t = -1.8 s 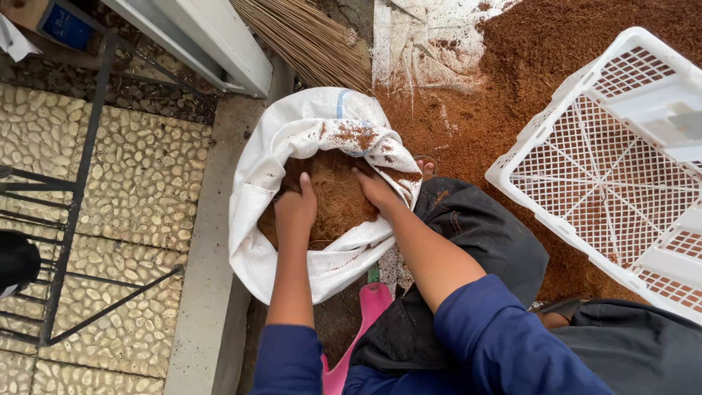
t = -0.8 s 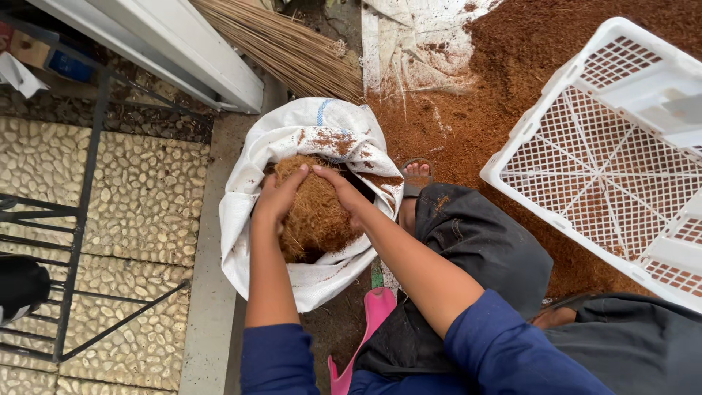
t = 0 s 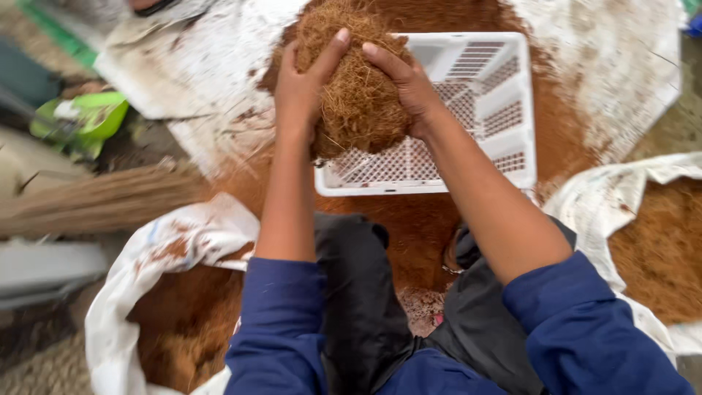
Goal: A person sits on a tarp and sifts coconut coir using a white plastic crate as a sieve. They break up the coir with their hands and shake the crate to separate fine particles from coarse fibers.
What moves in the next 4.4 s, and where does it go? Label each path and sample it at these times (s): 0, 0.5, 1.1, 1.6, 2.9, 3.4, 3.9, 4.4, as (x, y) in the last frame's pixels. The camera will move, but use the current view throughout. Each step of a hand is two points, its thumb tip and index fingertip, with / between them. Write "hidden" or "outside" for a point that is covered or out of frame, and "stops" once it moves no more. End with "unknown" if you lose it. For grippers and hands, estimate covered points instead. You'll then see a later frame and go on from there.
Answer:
clump of brown coconut coir: (351, 82) (429, 88) (427, 87) (407, 96) (396, 92) (393, 103) (394, 103) (381, 96)
left hand: (346, 48)/(295, 47) (446, 60)/(397, 48) (429, 59)/(375, 48) (390, 95)/(365, 52) (393, 101)/(382, 81) (388, 99)/(365, 75) (384, 107)/(360, 70) (382, 95)/(342, 68)
right hand: (364, 59)/(363, 54) (448, 74)/(447, 73) (463, 77)/(465, 71) (451, 111)/(468, 70) (414, 149)/(416, 103) (420, 176)/(411, 161) (429, 134)/(429, 124) (435, 121)/(443, 115)

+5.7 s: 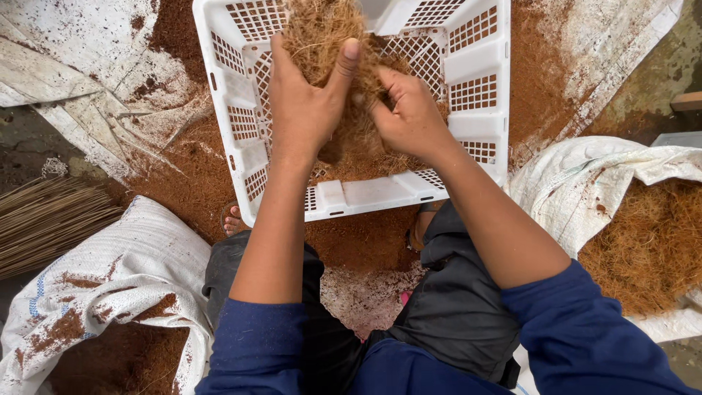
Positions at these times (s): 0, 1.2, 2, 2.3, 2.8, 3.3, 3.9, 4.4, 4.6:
clump of brown coconut coir: (342, 77) (357, 101) (376, 104) stops
left hand: (353, 50)/(293, 37) (321, 56)/(257, 41) (302, 66)/(245, 51) (307, 68)/(250, 52) (309, 70)/(250, 54) (311, 75)/(250, 58) (323, 79)/(262, 59) (323, 86)/(262, 63) (323, 88)/(260, 64)
right hand: (359, 104)/(359, 101) (383, 104)/(381, 90) (332, 141)/(339, 111) (340, 134)/(342, 127) (327, 127)/(338, 134) (322, 144)/(331, 141) (338, 138)/(342, 138) (364, 155)/(342, 144) (354, 158)/(346, 124)

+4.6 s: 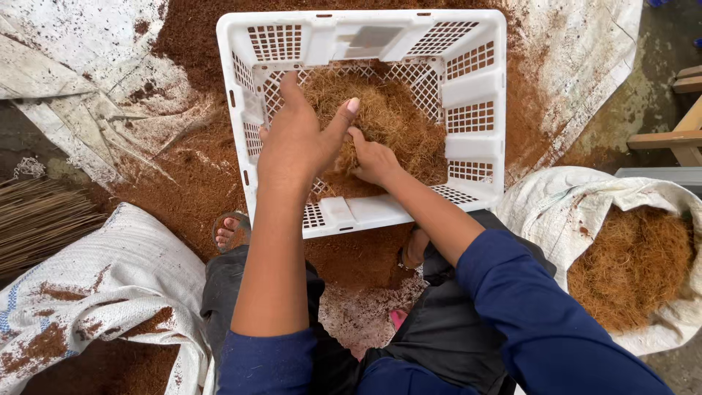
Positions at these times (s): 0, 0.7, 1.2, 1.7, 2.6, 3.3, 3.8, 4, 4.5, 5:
white plastic crate: (364, 118) (364, 118) (364, 118) (364, 118) (372, 130) (445, 131) (430, 127) (440, 118) (421, 125) (422, 81)
clump of brown coconut coir: (378, 126) (377, 127) (374, 132) (371, 129) (379, 135) (429, 144) (427, 124) (442, 109) (432, 98) outside
left hand: (356, 105)/(291, 78) (358, 112)/(298, 84) (348, 118)/(291, 93) (348, 121)/(294, 96) (265, 168)/(245, 179) (253, 134)/(250, 145) (214, 98)/(233, 134) (201, 97)/(223, 136) (201, 100)/(228, 126) (187, 89)/(224, 124)
right hand: (355, 174)/(349, 142) (394, 168)/(377, 145) (396, 119)/(400, 117) (395, 162)/(396, 152) (474, 143)/(476, 147) (551, 143)/(552, 133) (567, 117)/(553, 135) (596, 111)/(579, 138) (571, 108)/(556, 133) (587, 106)/(563, 128)

